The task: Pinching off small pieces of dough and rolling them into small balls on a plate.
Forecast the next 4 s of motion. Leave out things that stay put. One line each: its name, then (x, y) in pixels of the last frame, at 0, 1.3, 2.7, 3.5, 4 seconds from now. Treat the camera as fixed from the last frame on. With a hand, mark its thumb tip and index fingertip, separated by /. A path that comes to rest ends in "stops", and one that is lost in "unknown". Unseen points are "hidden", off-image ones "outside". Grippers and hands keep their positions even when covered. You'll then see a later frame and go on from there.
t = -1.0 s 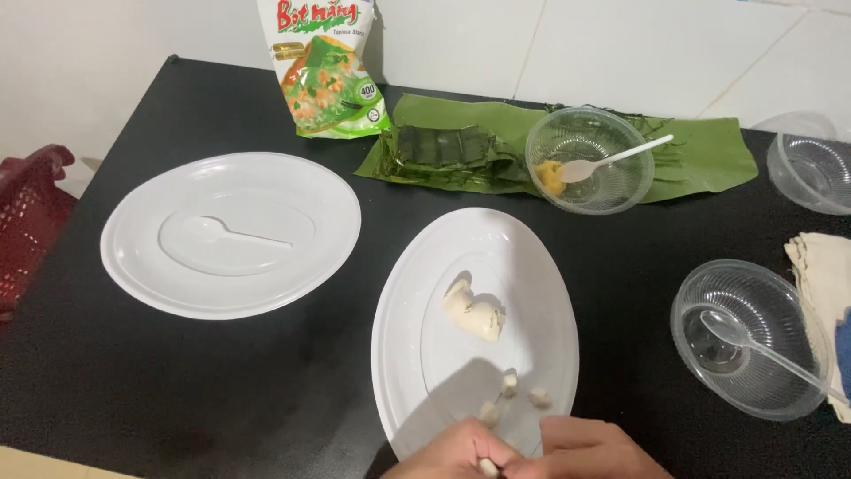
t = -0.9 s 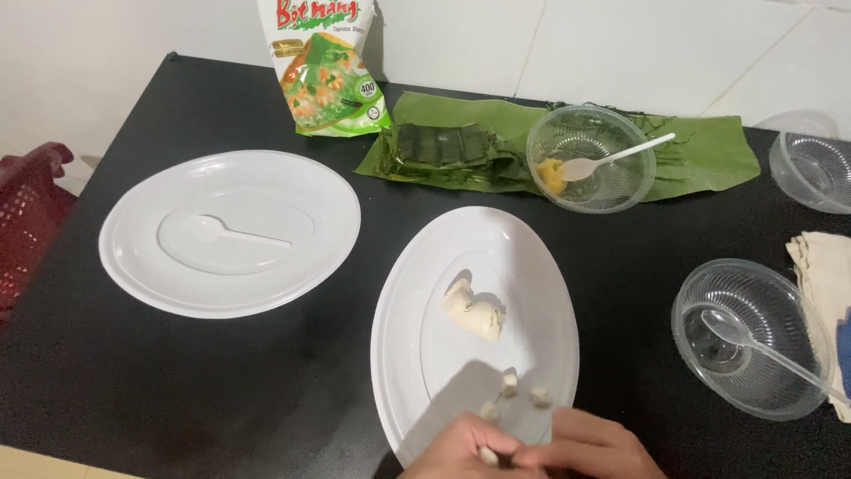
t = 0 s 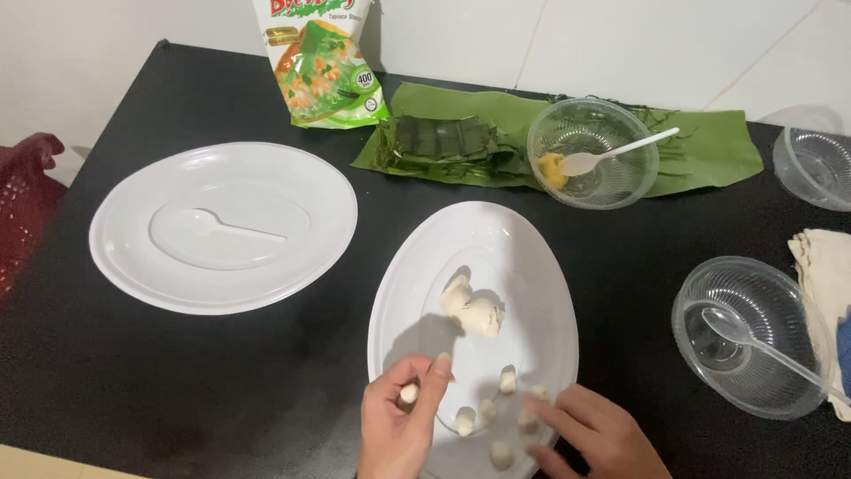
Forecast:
small lump of white dough: (408, 394) hidden (481, 435) (495, 442) (505, 422)
left hand: (442, 360)/(443, 386) (534, 432)/(502, 439) (429, 377)/(501, 355) (425, 396)/(472, 316) (443, 410)/(499, 326)
right hand: (543, 440)/(528, 396) (622, 390)/(611, 374) (499, 414)/(487, 417) (492, 451)/(493, 430) (498, 442)/(510, 418)

